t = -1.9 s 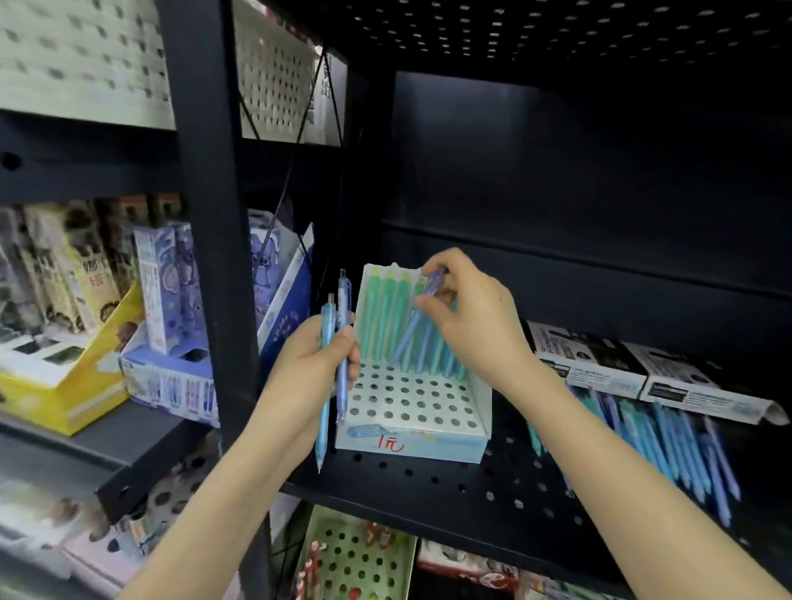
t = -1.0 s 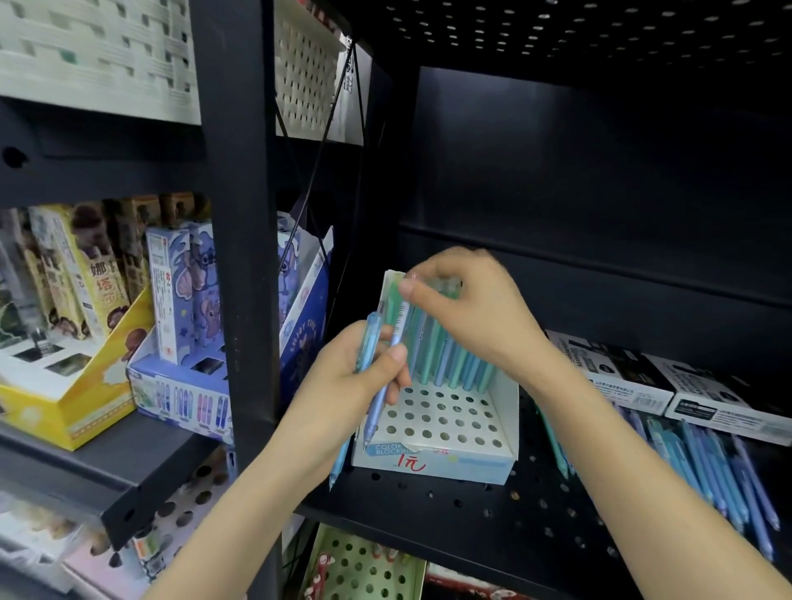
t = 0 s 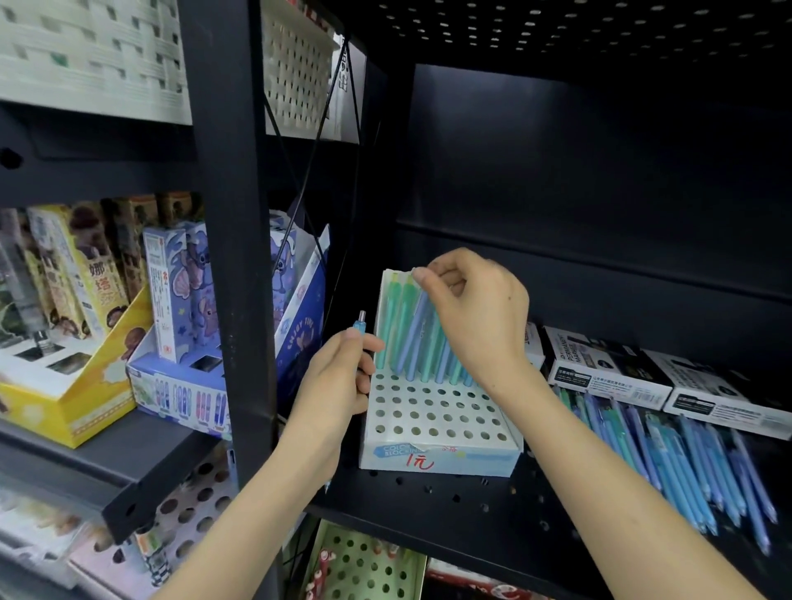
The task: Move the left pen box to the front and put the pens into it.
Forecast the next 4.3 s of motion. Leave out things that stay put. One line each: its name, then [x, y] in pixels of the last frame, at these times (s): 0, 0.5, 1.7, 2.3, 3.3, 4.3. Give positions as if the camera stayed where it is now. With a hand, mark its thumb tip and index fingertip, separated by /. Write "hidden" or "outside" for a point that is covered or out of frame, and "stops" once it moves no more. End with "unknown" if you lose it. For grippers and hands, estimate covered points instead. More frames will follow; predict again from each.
light blue pen: [356, 334] [385, 337] [427, 327] [397, 337] [400, 329] [400, 329]
left hand: [355, 329]/[387, 344] [380, 336]/[402, 352] [406, 385]/[389, 304] [396, 376]/[393, 304] [590, 427]/[544, 379] [579, 419]/[570, 421]
right hand: [415, 262]/[426, 272] [404, 300]/[414, 294] [457, 263]/[443, 270] [409, 275]/[402, 270] [651, 456]/[677, 423] [679, 452]/[668, 431]

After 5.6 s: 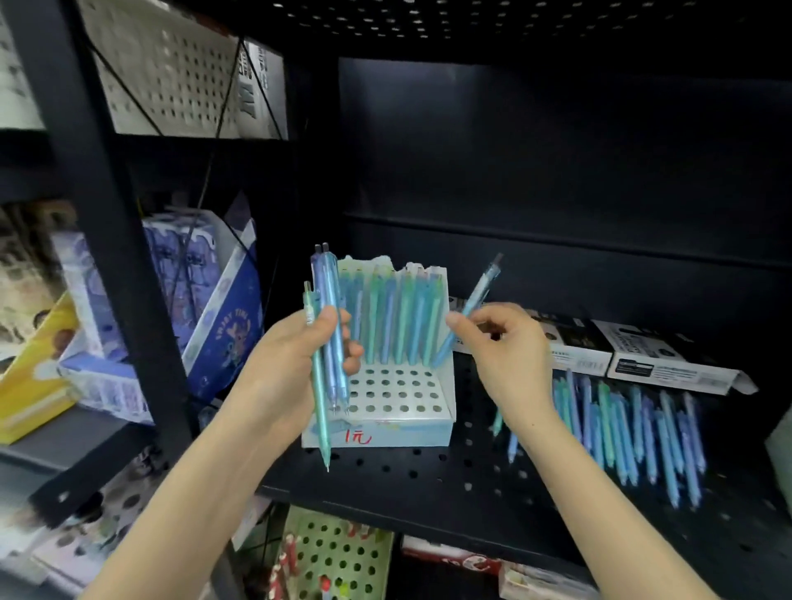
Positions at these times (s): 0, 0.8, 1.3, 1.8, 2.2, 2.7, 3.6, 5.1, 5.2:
light blue pen: [467, 312] [433, 326] [435, 333] stops
light blue pen: [335, 324] [360, 328] [374, 325] [451, 306] [429, 321] [419, 332] stops
periwinkle pen: [324, 324] [350, 324] [367, 311] [347, 282] [360, 301] [378, 311] [410, 326] [404, 334] [404, 334]
mint green pen: [317, 375] [338, 370] [344, 367] [314, 342] [317, 364] [325, 370] [303, 367] [397, 317] [397, 316]
left hand: [339, 305]/[351, 317] [364, 309]/[377, 321] [379, 308]/[395, 323] [348, 298]/[367, 309] [354, 315]/[358, 323] [368, 324]/[368, 339] [323, 303]/[334, 315] [333, 343]/[312, 293] [333, 343]/[313, 294]
right hand: [448, 310]/[457, 332] [430, 288]/[434, 291] [423, 268]/[432, 260] [475, 255]/[467, 269] [439, 275]/[444, 285] [417, 289]/[428, 271] [416, 288]/[415, 286] [407, 253]/[412, 268] [408, 251]/[410, 265]

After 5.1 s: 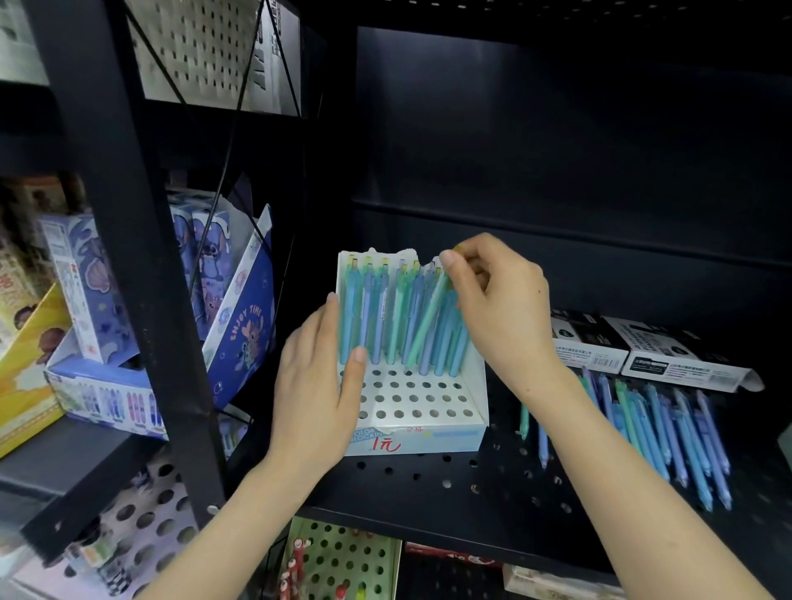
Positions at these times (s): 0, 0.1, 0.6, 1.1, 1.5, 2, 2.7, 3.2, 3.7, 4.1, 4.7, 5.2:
mint green pen: [428, 315] [427, 314] [414, 328] [414, 328] [414, 328] [414, 328] [414, 328] [414, 328] [414, 328] hidden hidden hidden
mint green pen: hidden hidden hidden hidden hidden [519, 411] [528, 405] [553, 374] [384, 288] [349, 306] [375, 328] [386, 309]
periwinkle pen: hidden hidden hidden hidden hidden hidden [692, 419] [736, 411] [536, 357] [466, 326] [439, 314] [416, 334]
periwinkle pen: hidden hidden hidden hidden hidden [707, 469] [706, 477] [740, 489] stops
left hand: [361, 344]/[334, 288] [361, 344]/[335, 289] [363, 344]/[339, 288] [357, 356]/[345, 318] [592, 398]/[575, 335] [569, 414]/[512, 360] [547, 399]/[537, 394] [570, 359]/[572, 368] [379, 308]/[390, 311] [341, 330]/[358, 333] [370, 337]/[387, 339] [368, 334]/[387, 338]
right hand: [446, 248]/[447, 264] [446, 246]/[445, 260] [414, 277]/[426, 286] [562, 351]/[559, 346] [662, 418]/[700, 409] [665, 427]/[699, 399] [679, 416]/[685, 409] [726, 382]/[708, 377] [523, 348]/[508, 320] [462, 291]/[443, 292] [441, 302]/[442, 303] [433, 302]/[441, 305]

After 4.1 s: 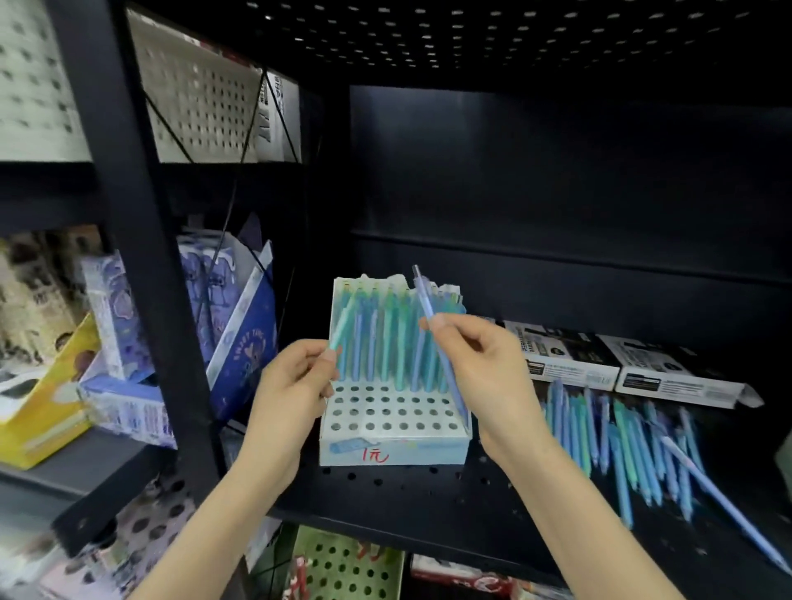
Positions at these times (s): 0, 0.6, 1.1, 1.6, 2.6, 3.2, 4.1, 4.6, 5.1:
mint green pen: [340, 328] [363, 347] [372, 330] [362, 318] [400, 350] [381, 346] stops
periwinkle pen: [439, 343] [421, 334] [403, 350] stops
periwinkle pen: [724, 502] [724, 502] [724, 502] [724, 502] [724, 502] [724, 502] [685, 448] [690, 436] [711, 445]
periwinkle pen: hidden hidden hidden hidden hidden hidden [532, 451] [528, 455] [531, 413]
left hand: [332, 349]/[347, 352] [357, 355]/[373, 357] [355, 353]/[371, 355] [347, 337]/[364, 337] [360, 366]/[339, 317] [349, 365]/[330, 319] [571, 427]/[524, 384] [565, 420]/[553, 414] [561, 350]/[565, 352]
right hand: [435, 311]/[418, 313] [423, 322]/[425, 323] [415, 323]/[424, 326] [405, 291]/[407, 297] [402, 301]/[415, 298] [474, 337]/[473, 335] [667, 425]/[666, 415] [687, 430]/[684, 413] [707, 429]/[685, 414]

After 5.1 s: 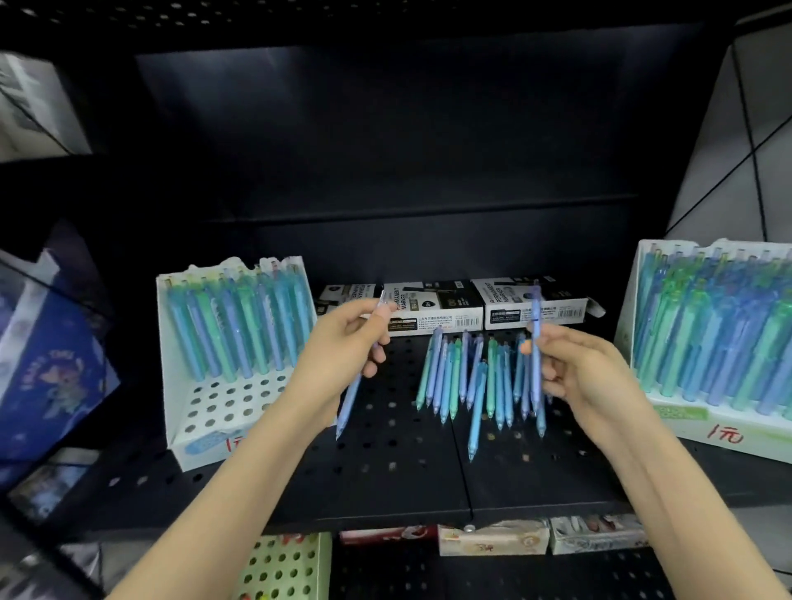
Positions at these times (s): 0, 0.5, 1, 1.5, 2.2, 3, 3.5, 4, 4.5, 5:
white perforated pen display box with light blue front: [239, 371] [239, 371] [239, 371] [239, 371] [239, 371] [251, 373] [265, 366] [250, 368] stops
periwinkle pen: [537, 361] [342, 324] [203, 320] [199, 332] [207, 338] stops
periwinkle pen: [359, 371] [97, 409] [155, 416] [141, 408] [170, 338] [197, 337] [186, 339] stops
light blue pen: hidden hidden hidden hidden hidden hidden hidden hidden [543, 382] [549, 406]
left hand: [388, 303]/[398, 304] [102, 314]/[132, 309] [151, 340]/[165, 349] [156, 321]/[179, 315] [160, 336]/[177, 340] [192, 365]/[169, 309] [182, 353]/[172, 310] [170, 351]/[166, 325] [419, 356]/[421, 343] [449, 374]/[416, 351]
right hand: [537, 347]/[520, 338] [372, 276]/[339, 301] [219, 291]/[215, 298] [198, 298]/[205, 314] [166, 315]/[159, 323] [196, 282]/[205, 299] [174, 291]/[191, 310] [307, 319]/[312, 317] [518, 366]/[549, 352] [510, 371]/[537, 348]

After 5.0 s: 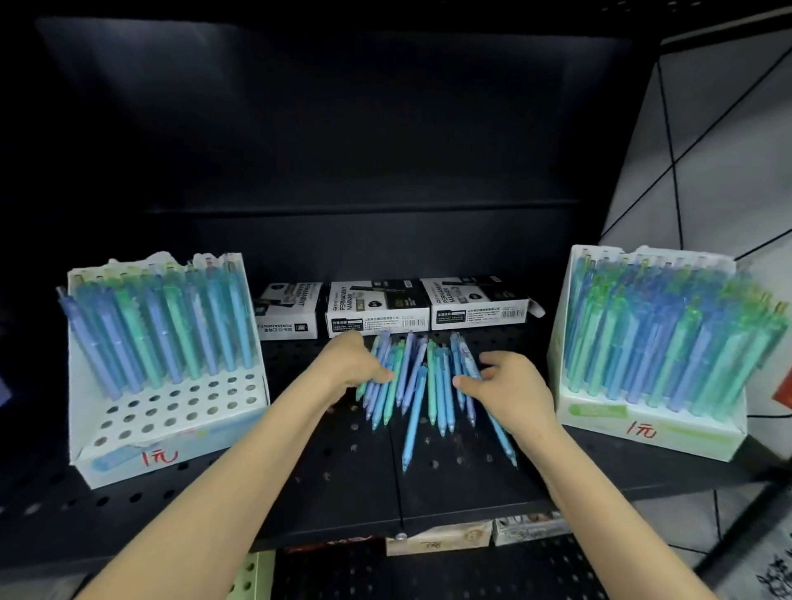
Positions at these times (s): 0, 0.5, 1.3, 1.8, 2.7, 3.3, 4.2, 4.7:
light blue pen: [489, 406] [500, 392] [261, 317] [235, 312] [137, 360] stops
light blue pen: hidden [481, 373] [90, 395] outside outside [115, 322] [75, 355] [75, 355]
periwinkle pen: [376, 365] [367, 334] [103, 308] [16, 312] [51, 294] [46, 317] [65, 312] [109, 317]
mint green pen: [366, 375] [346, 387] [113, 343] [34, 339] [64, 320] [60, 340] [75, 335] [98, 368]
left hand: [393, 376]/[362, 352] [371, 356]/[375, 362] [172, 310]/[145, 348] [95, 315]/[83, 348] [126, 310]/[126, 324] [102, 324]/[114, 347] [117, 328]/[119, 342] [114, 342]/[165, 355]
right hand: [452, 373]/[480, 349] [473, 340]/[466, 367] [264, 279]/[259, 305] [238, 286]/[234, 275] [97, 368]/[133, 350] [221, 314]/[224, 328] [176, 295]/[205, 281] [114, 293]/[124, 307]

